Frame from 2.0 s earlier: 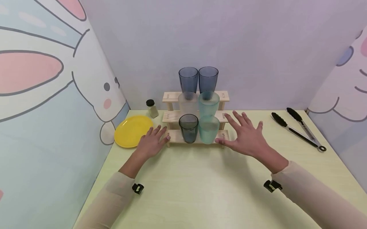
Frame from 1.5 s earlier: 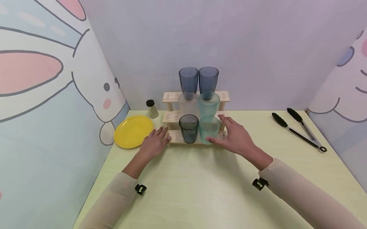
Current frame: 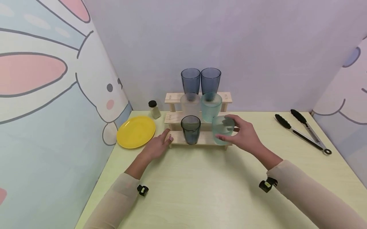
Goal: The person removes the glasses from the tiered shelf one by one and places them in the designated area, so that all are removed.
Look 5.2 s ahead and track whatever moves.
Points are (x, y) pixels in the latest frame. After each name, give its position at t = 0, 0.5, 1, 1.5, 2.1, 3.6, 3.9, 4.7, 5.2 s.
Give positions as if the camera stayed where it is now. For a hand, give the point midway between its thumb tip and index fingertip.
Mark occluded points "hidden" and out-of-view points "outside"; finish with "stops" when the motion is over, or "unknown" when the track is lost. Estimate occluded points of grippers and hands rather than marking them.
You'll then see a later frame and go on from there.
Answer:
frosted teal glass: (222, 130) (239, 127) (248, 126) (248, 128) stops
right hand: (223, 127) (239, 123) (248, 121) (248, 123) (250, 125) (235, 119) (223, 124) (197, 127) (188, 127)

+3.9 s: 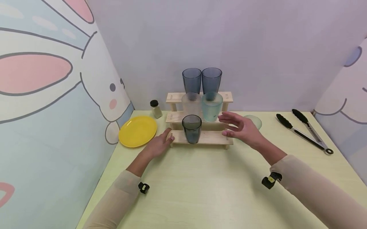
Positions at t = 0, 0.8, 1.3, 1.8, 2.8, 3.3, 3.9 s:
dark smoky gray glass: (192, 129) (192, 129) (192, 129) (192, 129) (208, 131) (223, 132) (242, 135)
right hand: (224, 123) (198, 126) (189, 126) (188, 126) (203, 129) (219, 129) (240, 132)

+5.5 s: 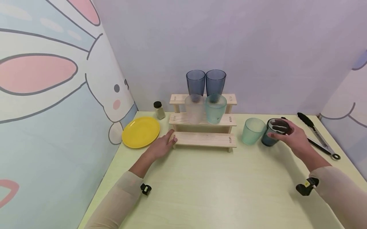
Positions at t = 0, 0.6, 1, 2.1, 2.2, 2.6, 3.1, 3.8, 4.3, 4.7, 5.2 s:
frosted teal glass: (216, 109) (216, 109) (216, 109) (216, 109) (216, 109) (216, 109) (215, 109) (216, 109) (218, 109) (224, 109) (237, 109)
right hand: (275, 127) (272, 127) (271, 127) (257, 105) (250, 105) (229, 105) (215, 105) (214, 102) (216, 103) (223, 101) (237, 100)

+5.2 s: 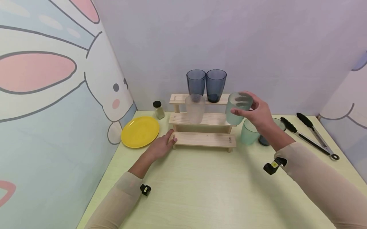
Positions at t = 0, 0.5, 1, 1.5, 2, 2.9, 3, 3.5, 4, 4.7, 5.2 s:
frosted teal glass: (238, 109) (254, 108) (271, 108) (285, 109) (297, 110) (301, 117) (300, 119) (296, 127) (293, 132) stops
right hand: (237, 101) (254, 99) (271, 99) (287, 101) (299, 101) (302, 110) (302, 111) (297, 120) (296, 125) (296, 127) (298, 122)

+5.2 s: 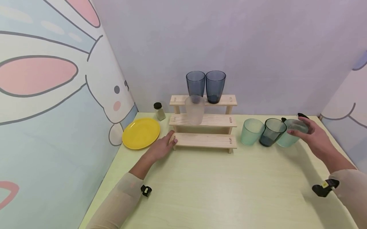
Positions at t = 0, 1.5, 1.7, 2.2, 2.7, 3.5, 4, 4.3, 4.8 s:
right hand: (299, 122) (244, 108) (234, 109) (214, 110) (201, 108) (193, 105) (192, 105) (193, 105) (198, 106)

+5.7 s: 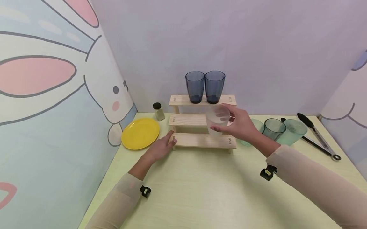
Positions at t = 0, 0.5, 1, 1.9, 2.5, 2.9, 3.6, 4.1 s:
frosted clear glass: (218, 121) (229, 127) (242, 134) (254, 144) (254, 148) stops
right hand: (215, 118) (226, 123) (238, 132) (252, 144) (254, 148) (255, 149) (258, 147) (261, 137)

